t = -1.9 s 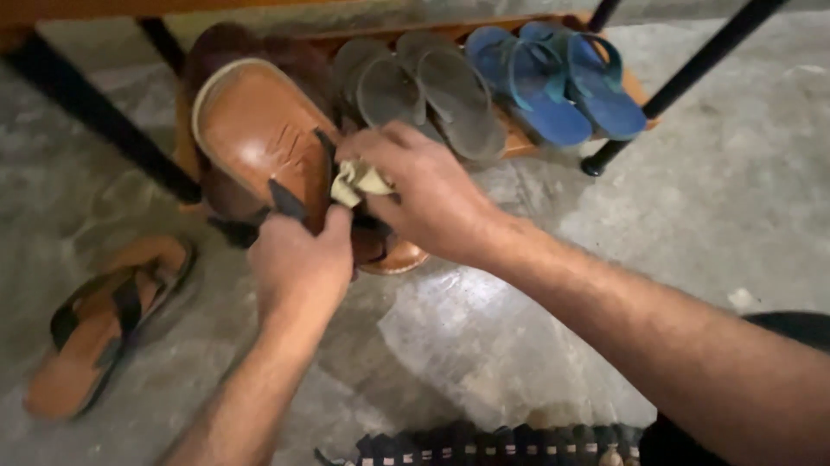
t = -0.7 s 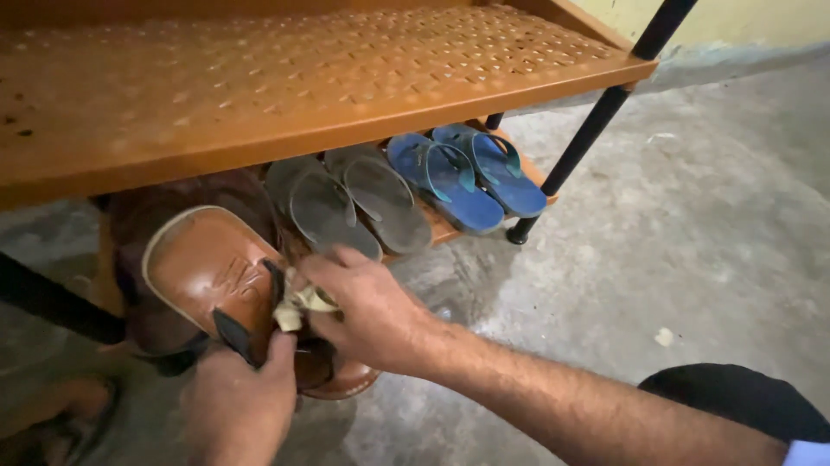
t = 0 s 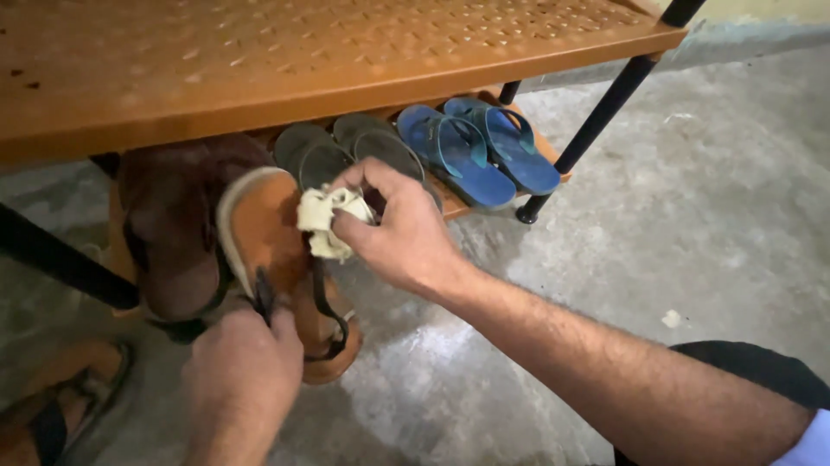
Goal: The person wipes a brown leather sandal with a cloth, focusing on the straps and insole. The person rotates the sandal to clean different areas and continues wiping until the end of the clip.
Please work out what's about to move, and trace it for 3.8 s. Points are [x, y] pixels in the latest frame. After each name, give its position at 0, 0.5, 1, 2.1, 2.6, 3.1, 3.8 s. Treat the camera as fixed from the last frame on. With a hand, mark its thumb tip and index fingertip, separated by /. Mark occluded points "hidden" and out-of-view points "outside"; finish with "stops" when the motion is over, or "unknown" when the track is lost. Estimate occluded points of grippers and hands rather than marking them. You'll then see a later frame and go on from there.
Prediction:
brown leather sandal with black straps: [290, 274] [307, 301] [315, 298] [253, 287] [314, 371] [303, 400] [326, 408]
cream cloth: [329, 220] [303, 248] [301, 220] [291, 313] [288, 309] [308, 391] [317, 374]
left hand: [289, 309]/[267, 340] [302, 330]/[279, 354] [306, 336]/[286, 353] [274, 319]/[292, 340] [290, 323]/[262, 318] [268, 335]/[253, 333] [283, 355]/[283, 339]
right hand: [335, 218]/[335, 195] [319, 253]/[310, 219] [324, 237]/[318, 203] [318, 371]/[292, 320] [336, 357]/[321, 359] [330, 381]/[309, 381] [337, 367]/[312, 359]

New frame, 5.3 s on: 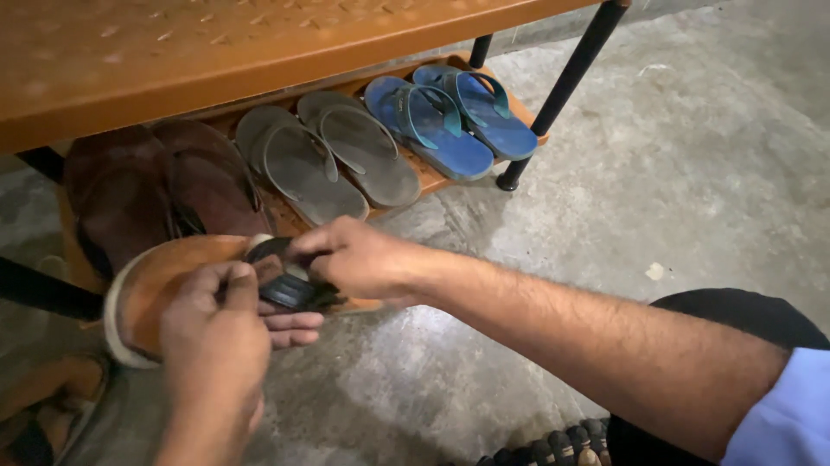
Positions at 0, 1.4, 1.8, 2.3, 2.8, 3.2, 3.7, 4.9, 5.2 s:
brown leather sandal with black straps: [240, 274] [209, 276] [235, 280] [300, 291] [267, 267] [258, 258] [268, 273] [269, 270] [266, 247]
cream cloth: [296, 269] [323, 249] [321, 212] [270, 234] [316, 240] [317, 238] [262, 204] [324, 277] [335, 251]
left hand: [242, 262]/[271, 267] [189, 262]/[221, 271] [258, 265]/[269, 285] [345, 322]/[309, 319] [329, 293]/[299, 294] [320, 290]/[290, 291] [348, 290]/[322, 273] [318, 314]/[286, 204] [281, 269]/[266, 284]
right hand: [314, 270]/[282, 270] [344, 283]/[337, 260] [340, 212]/[339, 208] [282, 251]/[272, 228] [327, 262]/[324, 249] [326, 262]/[320, 236] [289, 245]/[273, 227] [313, 238]/[308, 246] [336, 216]/[322, 225]

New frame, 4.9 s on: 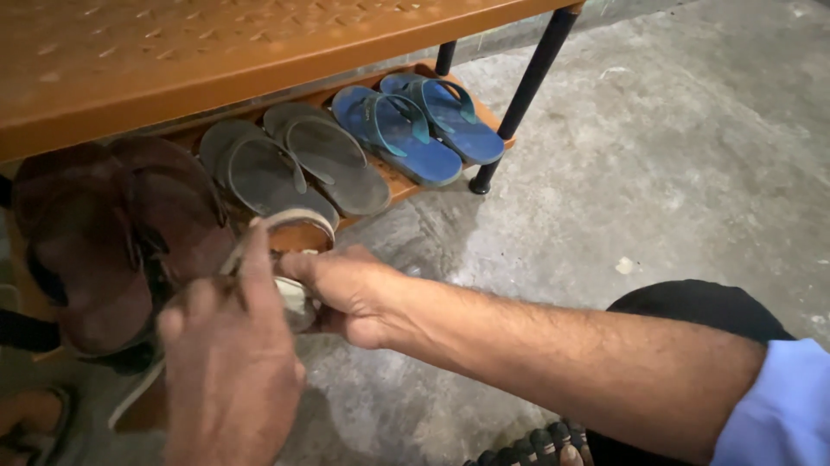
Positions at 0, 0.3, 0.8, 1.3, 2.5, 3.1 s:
brown leather sandal with black straps: [233, 298] [230, 273] [147, 313] [91, 330] [133, 303] [154, 298]
cream cloth: [293, 300] [304, 272] [283, 300] [265, 288] [299, 234] [220, 248]
left hand: [288, 339]/[248, 229] [247, 295]/[233, 311] [172, 254]/[184, 268] [157, 308]/[135, 332] [203, 298]/[166, 296] [230, 290]/[198, 305]
right hand: [279, 261]/[276, 269] [304, 237]/[290, 247] [281, 249]/[267, 264] [265, 250]/[251, 265] [298, 236]/[306, 222] [242, 285]/[227, 267]

